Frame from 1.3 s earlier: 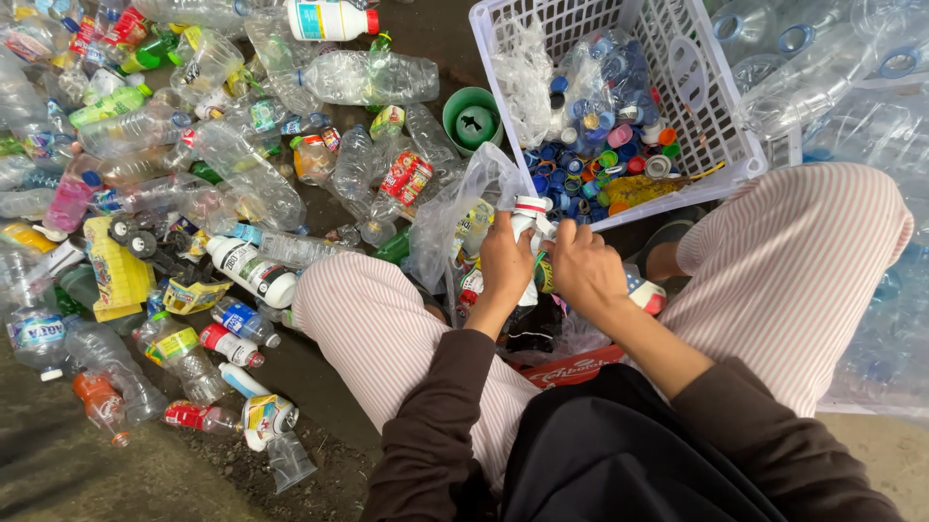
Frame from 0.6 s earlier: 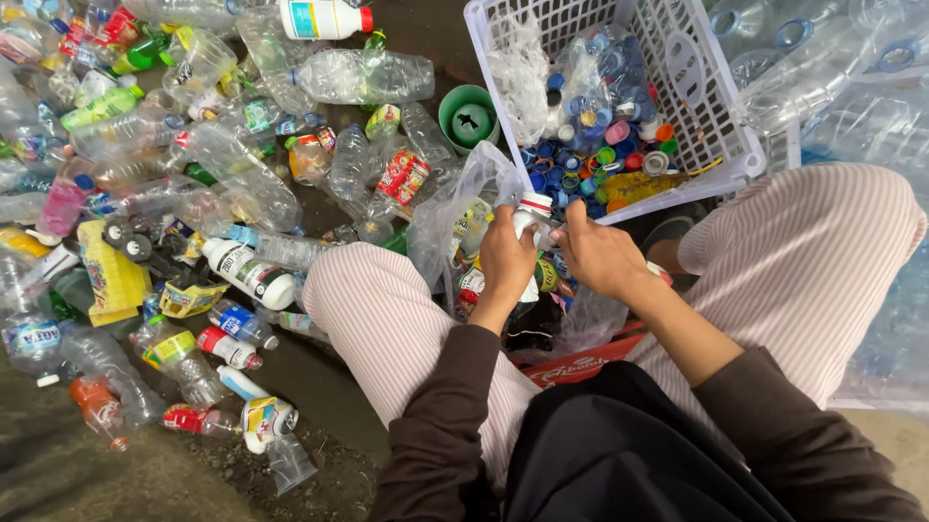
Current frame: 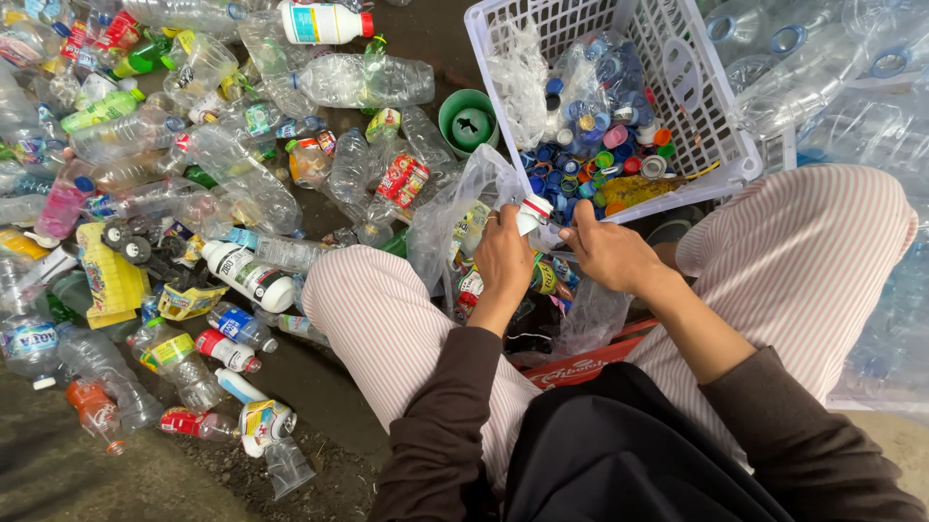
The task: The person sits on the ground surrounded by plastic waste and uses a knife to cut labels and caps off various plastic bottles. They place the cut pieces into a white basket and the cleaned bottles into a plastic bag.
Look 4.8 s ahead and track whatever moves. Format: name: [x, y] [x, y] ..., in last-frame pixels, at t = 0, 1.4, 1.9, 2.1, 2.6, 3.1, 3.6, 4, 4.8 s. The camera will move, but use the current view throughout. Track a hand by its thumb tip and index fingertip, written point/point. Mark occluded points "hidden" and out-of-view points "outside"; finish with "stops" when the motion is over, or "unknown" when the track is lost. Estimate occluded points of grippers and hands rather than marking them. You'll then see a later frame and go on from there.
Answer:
small white plastic bottle: [523, 235] [536, 241] [539, 234] [531, 226] [511, 248] [521, 244] [529, 246] [532, 257] [507, 241]
red, white and black utility knife: [598, 246] [587, 240] [626, 267] [626, 252] [636, 158] [597, 249] [600, 248] [612, 223] [584, 234]
red bottle neck ring: [536, 209] [542, 205] [532, 205] [529, 202] [517, 229] [530, 223] [540, 223] [581, 178] hidden
left hand: [524, 231]/[516, 212] [540, 230]/[520, 216] [536, 240]/[520, 224] [531, 243]/[513, 218] [510, 265]/[503, 236] [522, 252]/[518, 215] [537, 250]/[536, 217] [556, 257]/[548, 233] [518, 229]/[501, 227]
right hand: [567, 232]/[583, 232] [562, 240]/[575, 234] [554, 235]/[584, 230] [559, 234]/[584, 225] [615, 160]/[637, 165] [545, 237]/[554, 217] [554, 241]/[555, 215] [580, 195]/[580, 191] [558, 232]/[560, 213]

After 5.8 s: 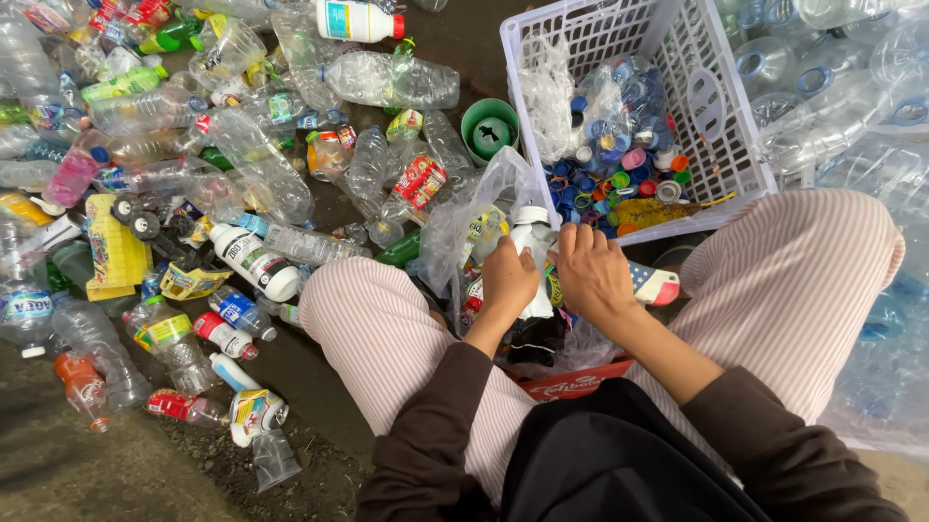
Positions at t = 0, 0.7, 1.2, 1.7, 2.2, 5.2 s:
small white plastic bottle: [531, 258] [536, 267] [533, 265] [514, 248] [523, 237] hidden
red, white and black utility knife: [627, 276] [630, 258] [636, 214] [616, 246] [588, 282] hidden
clear tea bottle with red label: [412, 191] [412, 191] [412, 191] [412, 191] [412, 191] [375, 206]
red printed bottle label: [420, 181] [420, 181] [420, 181] [420, 181] [420, 181] [382, 194]
left hand: [529, 252]/[517, 257] [528, 249]/[523, 252] [528, 252]/[523, 253] [507, 237]/[503, 232] [508, 232]/[491, 223] [368, 216]/[377, 228]
right hand: [547, 247]/[573, 229] [551, 251]/[572, 229] [608, 194]/[631, 183] [580, 238]/[580, 232] [551, 252]/[559, 250] unknown

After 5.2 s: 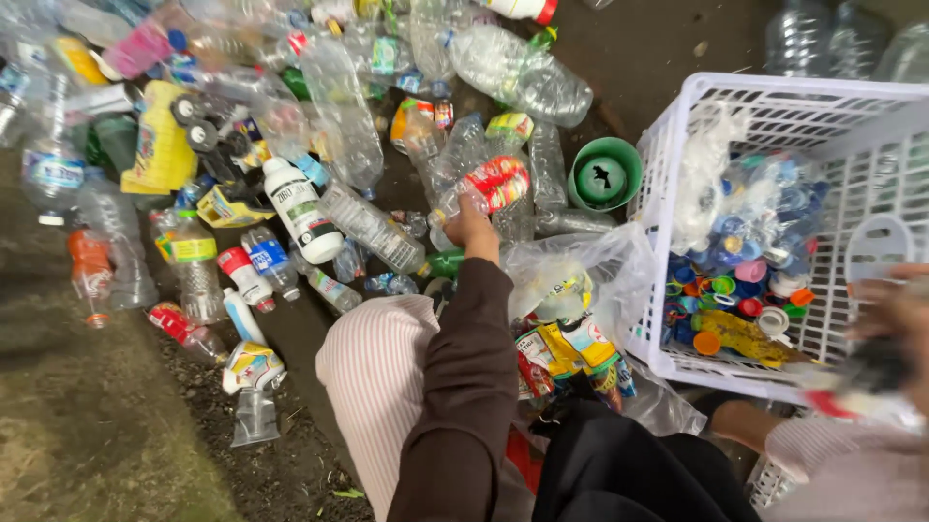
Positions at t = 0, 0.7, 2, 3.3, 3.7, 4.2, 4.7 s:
red, white and black utility knife: hidden outside [714, 443] [755, 420] [742, 406] [778, 404] [750, 390]
clear tea bottle with red label: [483, 193] [434, 159] [593, 333] [650, 409] [660, 414] [649, 401] [649, 412]
red printed bottle label: [496, 184] [448, 143] [604, 351] [632, 433] [643, 438] [632, 424] [628, 433]
left hand: [465, 194]/[464, 206] [412, 174]/[418, 181] [597, 291]/[561, 258] [684, 372]/[667, 330] [693, 366]/[671, 331] [683, 362]/[661, 323] [691, 381]/[671, 333]

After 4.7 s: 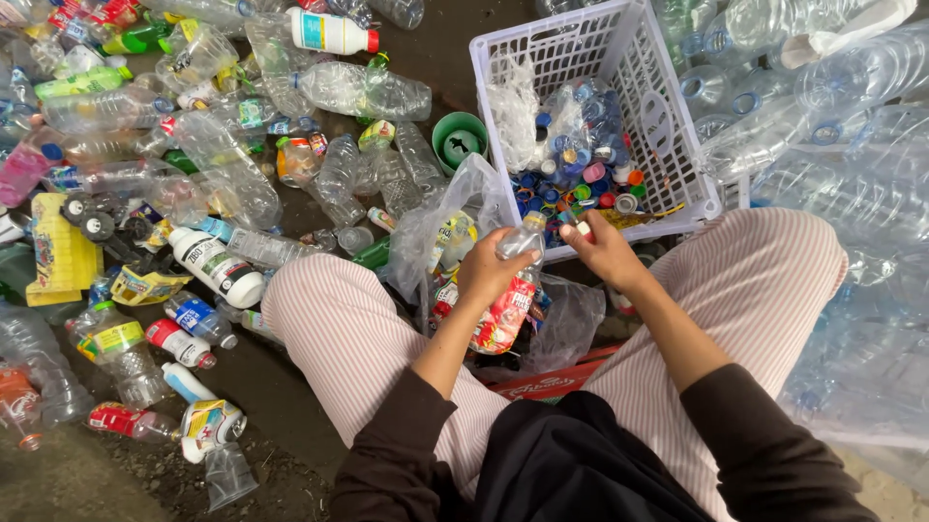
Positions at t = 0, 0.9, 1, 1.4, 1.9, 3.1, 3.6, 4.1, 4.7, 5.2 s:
red, white and black utility knife: [595, 249] [621, 243] [611, 246] [596, 252] [516, 272] [513, 291] [514, 298] [511, 296] [510, 295] [518, 301]
clear tea bottle with red label: [508, 290] [502, 294] [496, 289] [479, 268] [471, 252] [471, 257] [449, 222] [440, 223] [447, 223] [416, 213]
red printed bottle label: [502, 315] [503, 317] [500, 312] [489, 288] [476, 278] [476, 272] [460, 243] [457, 241] [459, 240] [438, 229]
left hand: [537, 257]/[518, 234] [527, 253]/[515, 252] [505, 240]/[499, 246] [479, 226]/[464, 225] [456, 226]/[443, 219] [448, 223]/[443, 215] [430, 202]/[419, 190] [427, 203]/[410, 188] [432, 205]/[410, 187] [396, 199]/[375, 183]
right hand: [562, 231]/[575, 238] [612, 199]/[614, 196] [613, 197]/[615, 193] [588, 204]/[604, 202] [504, 276]/[506, 258] [499, 286]/[511, 279] [502, 295]/[510, 288] [496, 295]/[503, 289] [504, 296]/[511, 292] [515, 304]/[521, 300]

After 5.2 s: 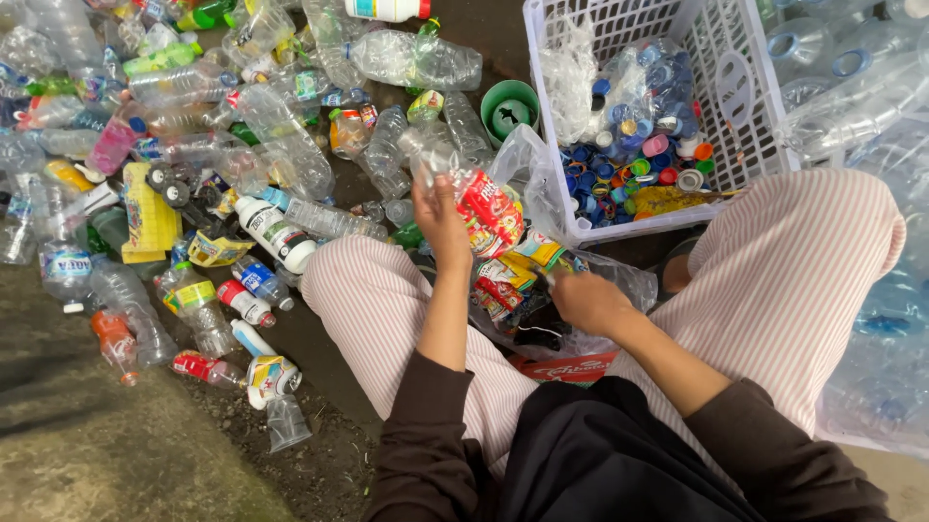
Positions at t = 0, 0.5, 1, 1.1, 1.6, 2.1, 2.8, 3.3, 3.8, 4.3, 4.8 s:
red, white and black utility knife: [566, 290] [558, 246] [576, 227] [580, 219] [581, 236] [574, 243] [560, 277] [556, 267] [627, 185] [840, 105] outside
clear tea bottle with red label: [467, 196] [508, 209] [510, 195] [508, 192] [440, 172] [440, 172] [440, 172] [445, 156] [563, 38] outside hidden
red printed bottle label: [488, 213] [518, 229] [512, 221] [508, 215] [516, 223] [523, 259] [500, 258] stops
left hand: [448, 181]/[428, 165] [491, 197]/[470, 186] [522, 223]/[482, 196] [510, 217]/[476, 191] [487, 210]/[488, 198] [490, 244]/[491, 245] [441, 248]/[433, 254] [454, 214]/[449, 223] [594, 155]/[572, 148] [538, 143]/[533, 148] [450, 218]/[454, 223]
right hand: [563, 292]/[570, 288] [534, 265]/[550, 227] [560, 231]/[570, 223] [559, 228]/[565, 222] [557, 230]/[555, 217] [563, 258]/[574, 240] [550, 286]/[556, 270] [549, 272]/[556, 254] [594, 172]/[619, 138] [872, 15]/[867, 40] outside

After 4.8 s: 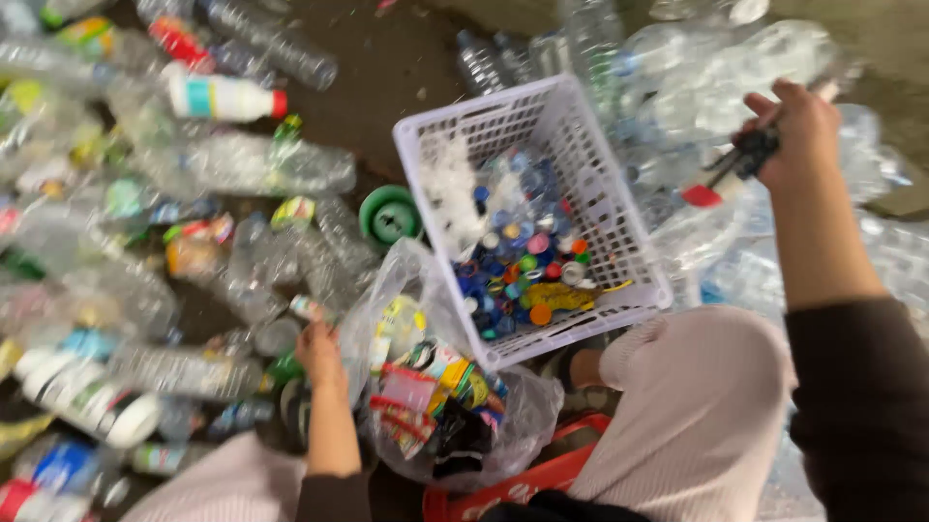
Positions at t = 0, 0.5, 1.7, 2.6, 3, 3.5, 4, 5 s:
red, white and black utility knife: [748, 152] [601, 327] [557, 303] [550, 285] [552, 266] [559, 278] [556, 281] [533, 292]
large clear ribbed bottle: hidden hidden [310, 248] [421, 303] [409, 304] [410, 308] [413, 309] [442, 341]
green bottle cap: hidden hidden [308, 171] [522, 255] [507, 244] [507, 253] [517, 254] hidden
left hand: [319, 321]/[324, 323] [302, 387]/[305, 396] [308, 308]/[292, 310] [362, 337]/[334, 311] [326, 316]/[319, 306] [325, 315]/[320, 308] [343, 317]/[333, 304] [479, 342]/[421, 287]
right hand: [793, 77]/[784, 79] [596, 259]/[576, 253] [531, 265]/[526, 258] [521, 233]/[527, 257] [517, 251]/[508, 233] [519, 255]/[514, 234] [521, 267]/[512, 249] [517, 284]/[522, 272]

